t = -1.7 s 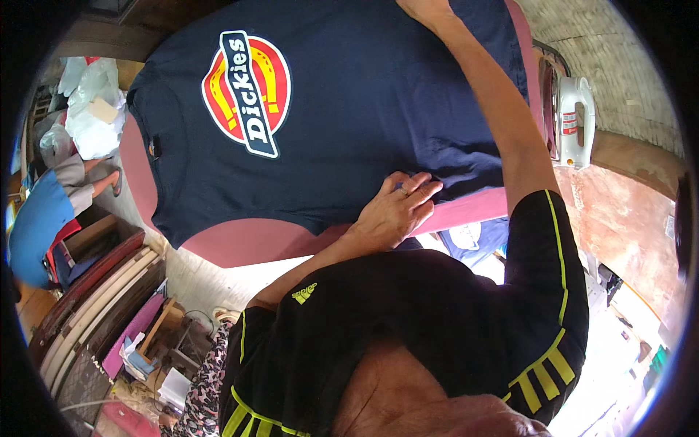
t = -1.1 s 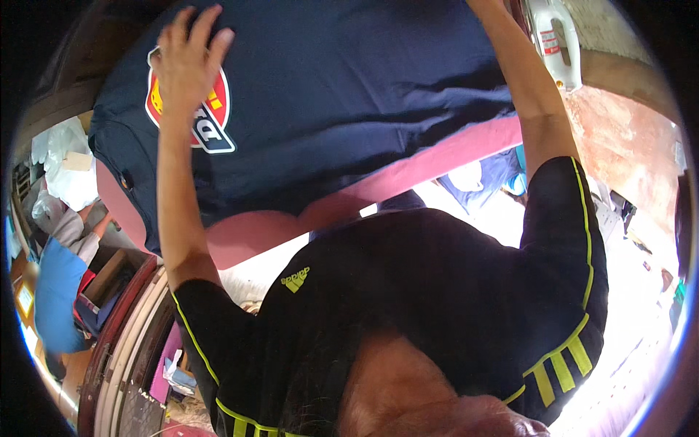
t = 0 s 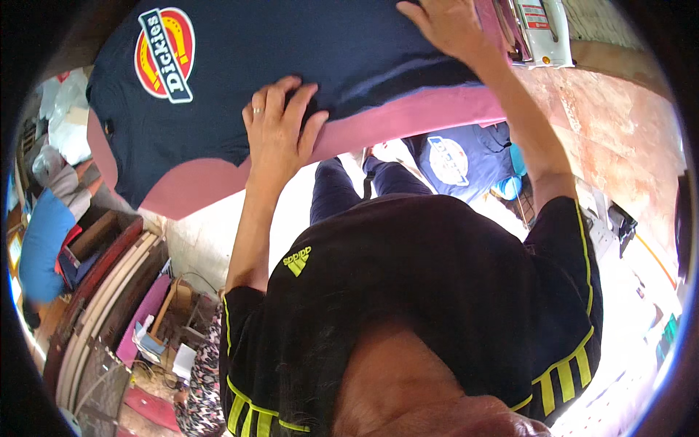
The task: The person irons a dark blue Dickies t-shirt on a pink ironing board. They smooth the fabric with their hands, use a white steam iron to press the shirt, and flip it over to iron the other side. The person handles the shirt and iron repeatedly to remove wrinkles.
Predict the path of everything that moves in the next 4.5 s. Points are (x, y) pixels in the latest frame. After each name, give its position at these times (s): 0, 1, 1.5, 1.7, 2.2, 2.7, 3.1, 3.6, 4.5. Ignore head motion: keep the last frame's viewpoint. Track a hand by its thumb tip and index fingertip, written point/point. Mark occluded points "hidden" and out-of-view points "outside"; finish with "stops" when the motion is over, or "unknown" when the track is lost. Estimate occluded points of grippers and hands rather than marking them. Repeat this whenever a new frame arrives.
dark blue Dickies t-shirt: (262, 49) (287, 58) (298, 38) (299, 40) (294, 52) (277, 41) (269, 42) (267, 36) (279, 30)
left hand: (325, 119)/(314, 93) (248, 159)/(241, 149) (244, 155)/(240, 150) (239, 158)/(239, 150) (257, 146)/(245, 149) (268, 51)/(249, 12) (220, 88)/(173, 88) (132, 61)/(114, 67) (218, 54)/(186, 41)
right hand: (401, 13)/outside (480, 70)/(490, 66) (486, 66)/(490, 67) (484, 63)/(487, 61) (492, 72)/(499, 57) (493, 79)/(501, 68) (500, 78)/(507, 67) (504, 69)/(510, 60) (499, 78)/(506, 68)

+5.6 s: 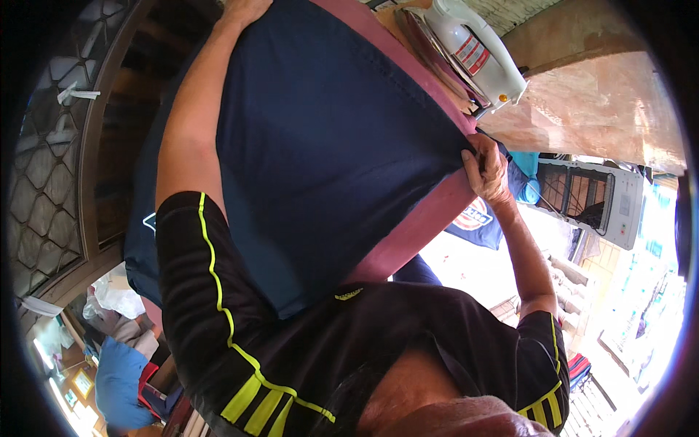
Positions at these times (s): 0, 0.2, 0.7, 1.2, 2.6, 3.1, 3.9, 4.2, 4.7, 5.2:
dark blue Dickies t-shirt: (278, 164) (282, 175) (296, 202) (290, 219) (278, 211) (281, 225) (283, 232) (285, 255) (278, 283) (296, 248)
white steam iron: (467, 55) (467, 55) (467, 55) (467, 55) (371, 32) (448, 125) (378, 129) (384, 161) (328, 254) (392, 180)
left hand: outside outside (411, 221)/(411, 192) (422, 207)/(412, 187) (438, 195)/(438, 177) (414, 201)/(408, 188) (284, 289)/(278, 300) (292, 301)/(288, 304) (298, 305)/(294, 309) (292, 307)/(289, 313)
right hand: (465, 154)/(471, 138) (464, 151)/(465, 136) (459, 148)/(460, 130) (460, 134)/(455, 126) outside (445, 110)/(438, 80) (357, 133)/(360, 107) (368, 174)/(368, 148) (324, 279)/(317, 247) (395, 193)/(389, 165)

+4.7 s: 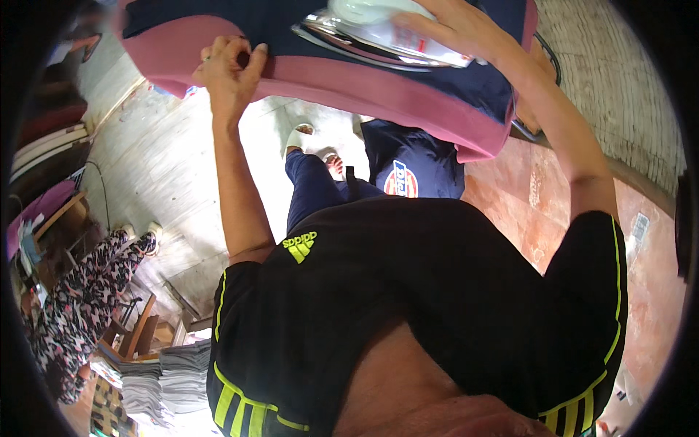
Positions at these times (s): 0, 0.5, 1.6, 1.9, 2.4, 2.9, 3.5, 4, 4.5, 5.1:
dark blue Dickies t-shirt: (295, 13) (344, 18) outside outside outside outside outside outside outside outside
white steam iron: (388, 33) (479, 73) (302, 44) (281, 17) (122, 0) (130, 4) (255, 9) outside outside outside
left hand: (268, 47)/(255, 50) (261, 43)/(247, 47) (155, 3)/(141, 17) (149, 2)/(146, 18) (148, 7)/(148, 21) (113, 32)/(118, 29) outside/(135, 3) outside (161, 3)/(141, 0) outside
right hand: (398, 20)/(412, 14) (485, 64)/(489, 59) (336, 41)/(347, 44) (349, 25)/(358, 39) outside (151, 5)/outside (312, 16)/(326, 16) outside/(336, 11) outside (364, 11)/(372, 23)

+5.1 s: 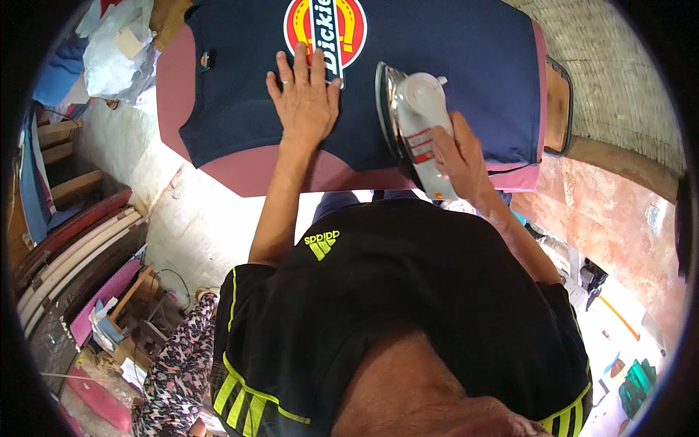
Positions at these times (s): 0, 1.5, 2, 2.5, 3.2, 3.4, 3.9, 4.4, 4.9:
dark blue Dickies t-shirt: (371, 71) (396, 67) (380, 81) (395, 77) (416, 71) (422, 77) (428, 83) (420, 74) (383, 69)
white steam iron: (418, 131) (515, 34) (474, 90) (504, 92) (542, 72) (528, 71) (546, 145) (498, 166) (422, 68)
left hand: (335, 82)/(318, 53) (436, 118)/(428, 68) (433, 181)/(451, 160) (433, 178)/(443, 170) (433, 162)/(442, 118) (443, 171)/(449, 128) (426, 133)/(406, 94) (396, 131)/(362, 102) (350, 113)/(335, 93)
right hand: (432, 132)/(435, 133) (525, 19)/(529, 22) (490, 83)/(494, 77) (523, 90)/(524, 77) (560, 46)/(559, 46) (548, 39)/(548, 41) (559, 134)/(562, 122) (502, 160)/(499, 141) (414, 34)/(413, 41)

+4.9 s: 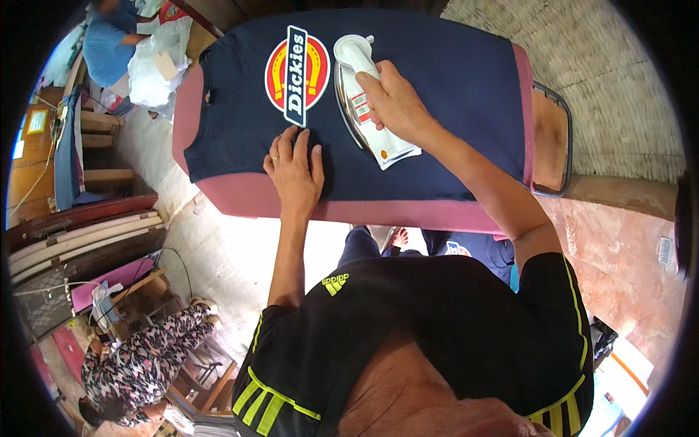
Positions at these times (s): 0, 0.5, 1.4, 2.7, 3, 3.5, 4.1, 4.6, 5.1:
dark blue Dickies t-shirt: (349, 109) (365, 109) (377, 99) (382, 107) (379, 108) (365, 181) (367, 142) (350, 138) (327, 136)
white steam iron: (371, 104) (449, 50) (563, 148) (565, 157) stops
left hand: (317, 150)/(305, 132) (332, 145)/(312, 117) (281, 134)/(267, 121) (193, 129)/(193, 128) (183, 132)/(184, 134) (195, 214)/(197, 212) (211, 91)/(195, 101) (214, 81)/(208, 88) (212, 86)/(207, 87)
right hand: (361, 72)/(370, 80) (452, 21)/(460, 26) (577, 131)/(572, 131) (501, 167)/(521, 160) (520, 162)/(520, 160) (524, 257)/(522, 248) (419, 87)/(421, 77) (333, 43)/(335, 38) (238, 100)/(228, 100)

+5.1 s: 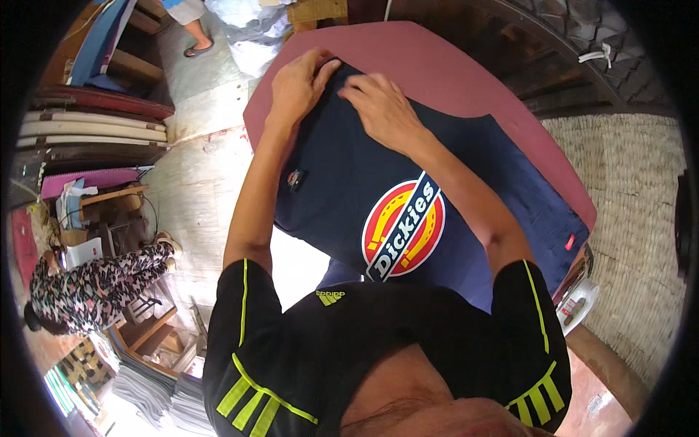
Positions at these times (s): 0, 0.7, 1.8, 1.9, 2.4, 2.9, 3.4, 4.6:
dark blue Dickies t-shirt: (431, 208) (462, 217) (478, 259) (478, 257) (460, 240) (469, 231) (465, 227) (471, 232)
white steam iron: (576, 304) (576, 304) (566, 300) (567, 306) (548, 303) (563, 256) (554, 267) (583, 232)
left hand: (335, 63)/(325, 58) (451, 158)/(463, 130) (558, 250)/(575, 228) (558, 249)/(575, 227) (559, 219)/(572, 207) (557, 204)/(568, 187) (558, 182)/(568, 172) (507, 153)/(506, 132)
right hand: (360, 104)/(347, 94) (530, 224)/(539, 216) (579, 289)/(580, 287) (579, 296)/(579, 294) (559, 293)/(567, 289) (585, 235)/(588, 235) (569, 245)/(574, 242) (587, 225)/(593, 214)

